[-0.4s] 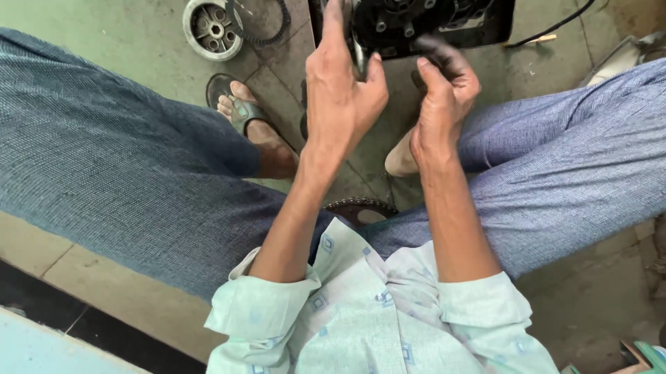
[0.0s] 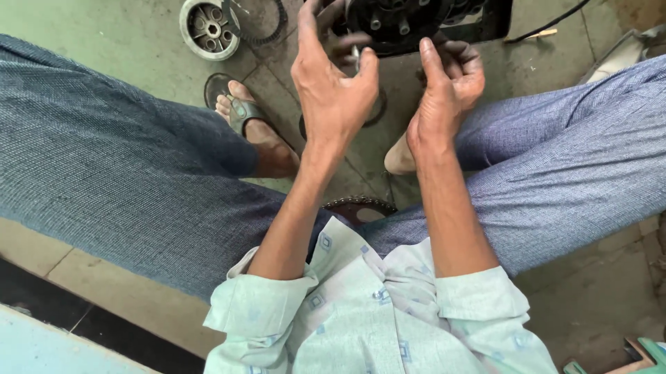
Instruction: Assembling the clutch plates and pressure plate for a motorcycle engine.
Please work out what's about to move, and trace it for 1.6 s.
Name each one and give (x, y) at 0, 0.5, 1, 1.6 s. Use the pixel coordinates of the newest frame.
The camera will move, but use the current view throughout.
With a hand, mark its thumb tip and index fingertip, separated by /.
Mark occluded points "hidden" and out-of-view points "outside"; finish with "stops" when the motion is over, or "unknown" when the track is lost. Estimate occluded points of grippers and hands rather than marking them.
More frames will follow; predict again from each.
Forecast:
black clutch friction plate ring: (400, 10) (407, 13) (415, 25) (395, 99)
left hand: (365, 47)/outside (360, 32)/(331, 15) (369, 49)/(364, 33) (364, 100)/(362, 84)
right hand: (428, 47)/(438, 48) (436, 43)/(453, 35) (440, 58)/(441, 47) (440, 94)/(444, 73)

